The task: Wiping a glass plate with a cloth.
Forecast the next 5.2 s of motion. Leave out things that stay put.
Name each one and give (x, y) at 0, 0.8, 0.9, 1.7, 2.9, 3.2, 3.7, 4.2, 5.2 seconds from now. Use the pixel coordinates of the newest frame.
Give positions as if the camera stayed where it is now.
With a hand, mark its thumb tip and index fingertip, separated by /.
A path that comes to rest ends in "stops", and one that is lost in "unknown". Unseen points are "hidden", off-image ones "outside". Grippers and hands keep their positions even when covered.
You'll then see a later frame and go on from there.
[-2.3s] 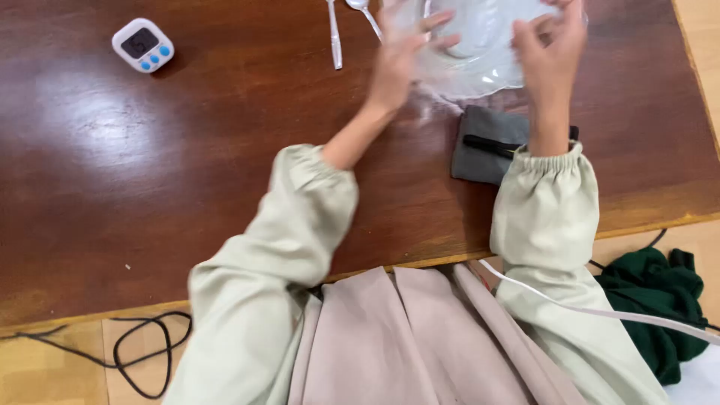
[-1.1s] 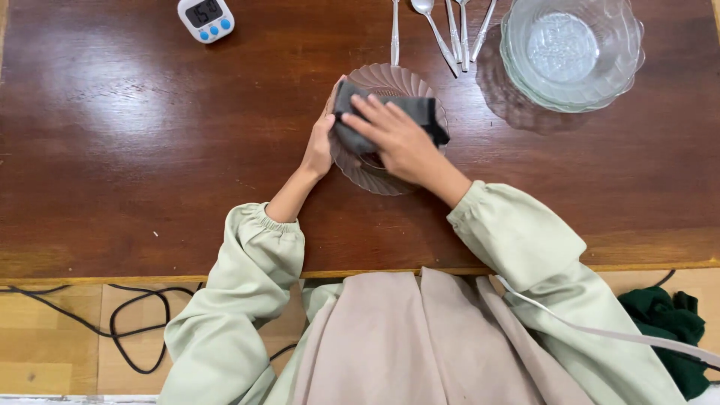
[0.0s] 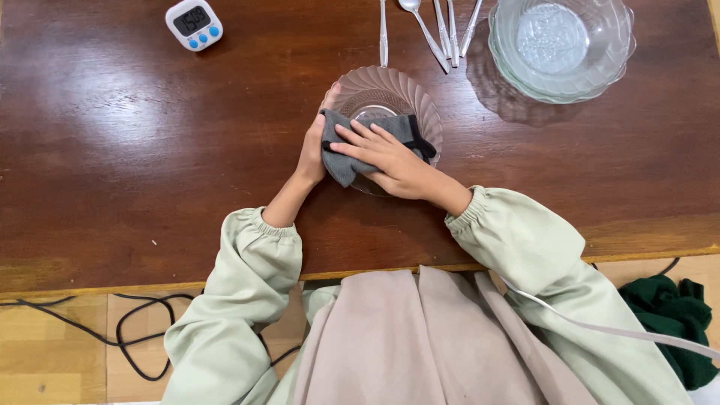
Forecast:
clear fluted glass plate: (381, 130) (381, 131) (384, 133) (379, 127) (382, 144) stops
gray cloth with black trim: (374, 144) (395, 124) (419, 106) (410, 111) (384, 136) (389, 134) (380, 146) (405, 126) (416, 122)
left hand: (327, 115)/(341, 83) (336, 128)/(345, 90) (338, 138)/(347, 97) (337, 137)/(333, 86) (338, 132)/(342, 89) (338, 138)/(351, 90) (331, 131)/(345, 89) stops
right hand: (369, 172)/(335, 147) (386, 149)/(354, 119) (407, 118)/(383, 86) (402, 131)/(375, 94) (379, 166)/(359, 108) (378, 148)/(342, 123) (370, 172)/(335, 149) (395, 146)/(354, 118) (404, 136)/(365, 109)

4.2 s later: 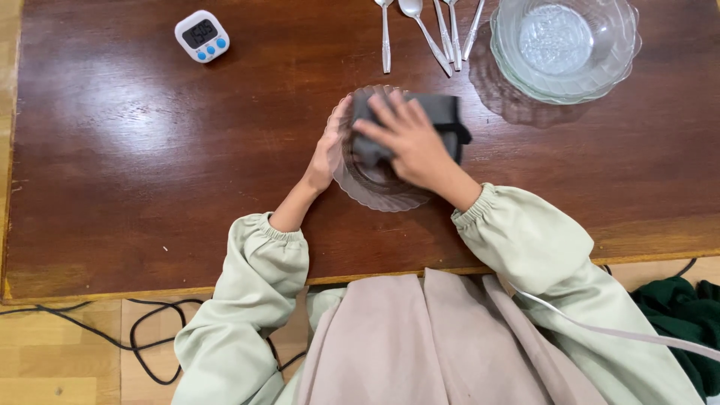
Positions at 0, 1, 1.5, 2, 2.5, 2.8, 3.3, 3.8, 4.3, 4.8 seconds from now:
gray cloth with black trim: (408, 129) (419, 125) (387, 150) (394, 145) (429, 114) (385, 153) (404, 133) (425, 116) (419, 122) (417, 123)
left hand: (337, 137)/(350, 96) (336, 138)/(349, 97) (335, 129)/(353, 98) (339, 133)/(354, 100) (332, 127)/(346, 99) (322, 126)/(350, 97) (322, 130)/(355, 99) (345, 138)/(352, 99) (340, 133)/(347, 98) (337, 130)/(351, 98)
right hand: (399, 150)/(358, 123) (408, 139)/(368, 114) (385, 178)/(343, 159) (390, 173)/(350, 148) (414, 132)/(381, 99) (392, 181)/(346, 173) (396, 157)/(357, 138) (411, 131)/(379, 100) (405, 139)/(370, 112) (399, 141)/(367, 113)

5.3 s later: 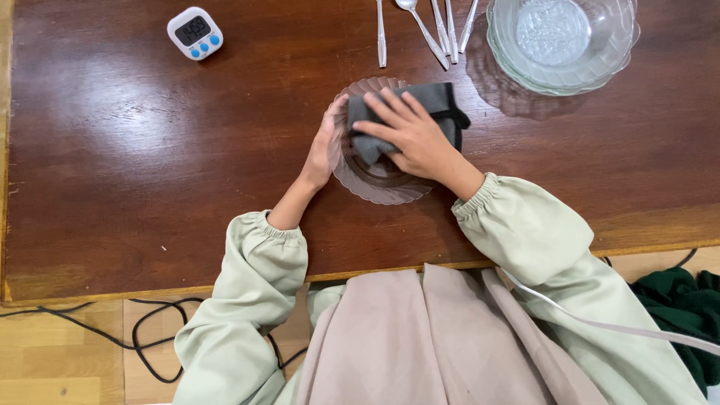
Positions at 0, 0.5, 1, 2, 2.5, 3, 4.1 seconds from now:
gray cloth with black trim: (406, 124) (403, 124) (388, 137) (422, 115) (387, 143) (413, 124) (403, 127)
left hand: (330, 122)/(350, 94) (340, 137)/(349, 109) (332, 156)/(344, 127) (332, 135)/(348, 97) (322, 138)/(340, 97) (333, 134)/(346, 93) (335, 148)/(350, 94)
right hand: (388, 147)/(358, 124) (386, 150)/(363, 122) (378, 167)/(340, 146) (399, 123)/(373, 97) (383, 170)/(339, 153) (399, 143)/(362, 114) (389, 150)/(351, 126)

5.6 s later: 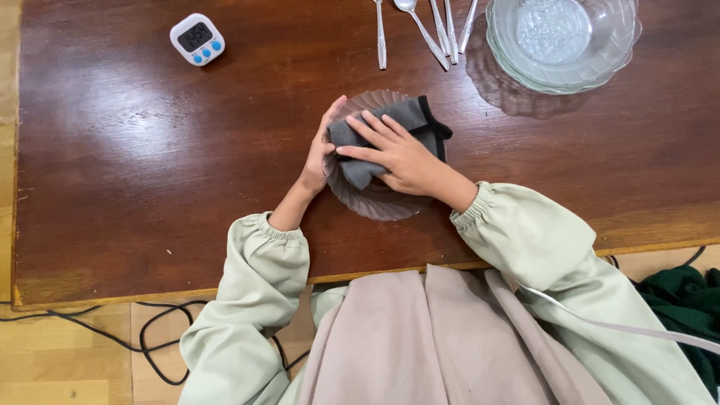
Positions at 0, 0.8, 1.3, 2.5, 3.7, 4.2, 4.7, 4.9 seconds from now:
clear fluted glass plate: (384, 154) (383, 136) (382, 135) (384, 135) (380, 140) stops
gray cloth with black trim: (388, 141) (392, 139) (410, 124) (396, 134) (415, 118) (402, 131) (393, 137) (391, 140)
right hand: (376, 170)/(342, 149) (383, 168)/(345, 143) (391, 144)/(360, 119) (383, 163)/(350, 137) (401, 134)/(367, 111) (392, 156)/(356, 133) (384, 167)/(346, 146) (382, 169)/(345, 146)

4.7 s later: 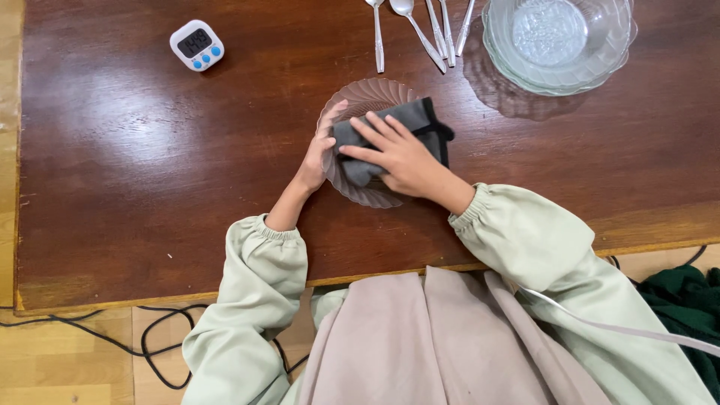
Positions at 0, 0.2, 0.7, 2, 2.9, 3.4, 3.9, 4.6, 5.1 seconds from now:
gray cloth with black trim: (391, 139) (389, 142) (417, 115) (418, 113) (404, 127) (403, 131) (410, 124) (390, 137) (412, 116)
right hand: (383, 169)/(345, 149) (381, 171)/(344, 149) (398, 131)/(370, 102) (399, 128)/(372, 99) (392, 154)/(357, 129) (393, 157)/(357, 130) (399, 149)/(362, 122) (380, 165)/(345, 148) (397, 134)/(362, 111)

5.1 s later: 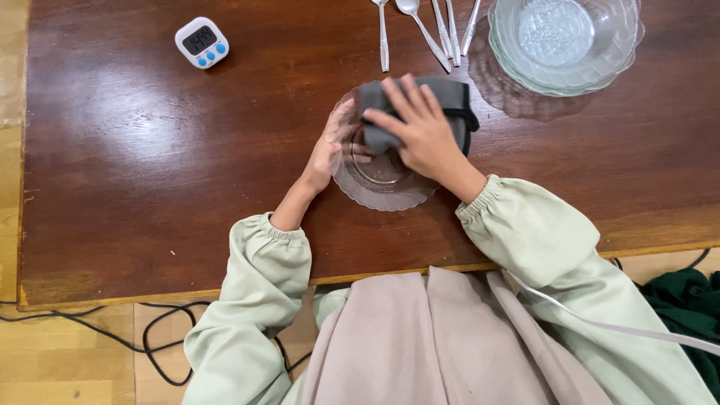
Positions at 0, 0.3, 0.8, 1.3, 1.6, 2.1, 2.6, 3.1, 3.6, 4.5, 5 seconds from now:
clear fluted glass plate: (389, 146) (385, 140) (385, 137) (385, 137) (384, 137) (383, 136) (382, 137) (379, 129) (374, 136) stops
gray cloth with black trim: (416, 116) (387, 146) (429, 105) (394, 140) (414, 121) (413, 123) (405, 133) (410, 123) (390, 138) (392, 140) (416, 118)
left hand: (340, 141)/(346, 96) (334, 147)/(339, 90) (336, 137)/(336, 92) (336, 144)/(337, 92) (336, 141)/(332, 93) (337, 143)/(334, 95) (335, 145)/(336, 93) (330, 139)/(336, 102) (324, 146)/(338, 98) (331, 148)/(339, 99) (332, 144)/(344, 95)
right hand: (400, 133)/(366, 111) (375, 175)/(340, 156) (415, 121)/(386, 88) (385, 168)/(347, 144) (398, 140)/(367, 114) (398, 141)/(365, 117) (391, 162)/(357, 131) (393, 141)/(362, 118) (377, 164)/(345, 147) (385, 167)/(346, 145) (401, 137)/(369, 108)

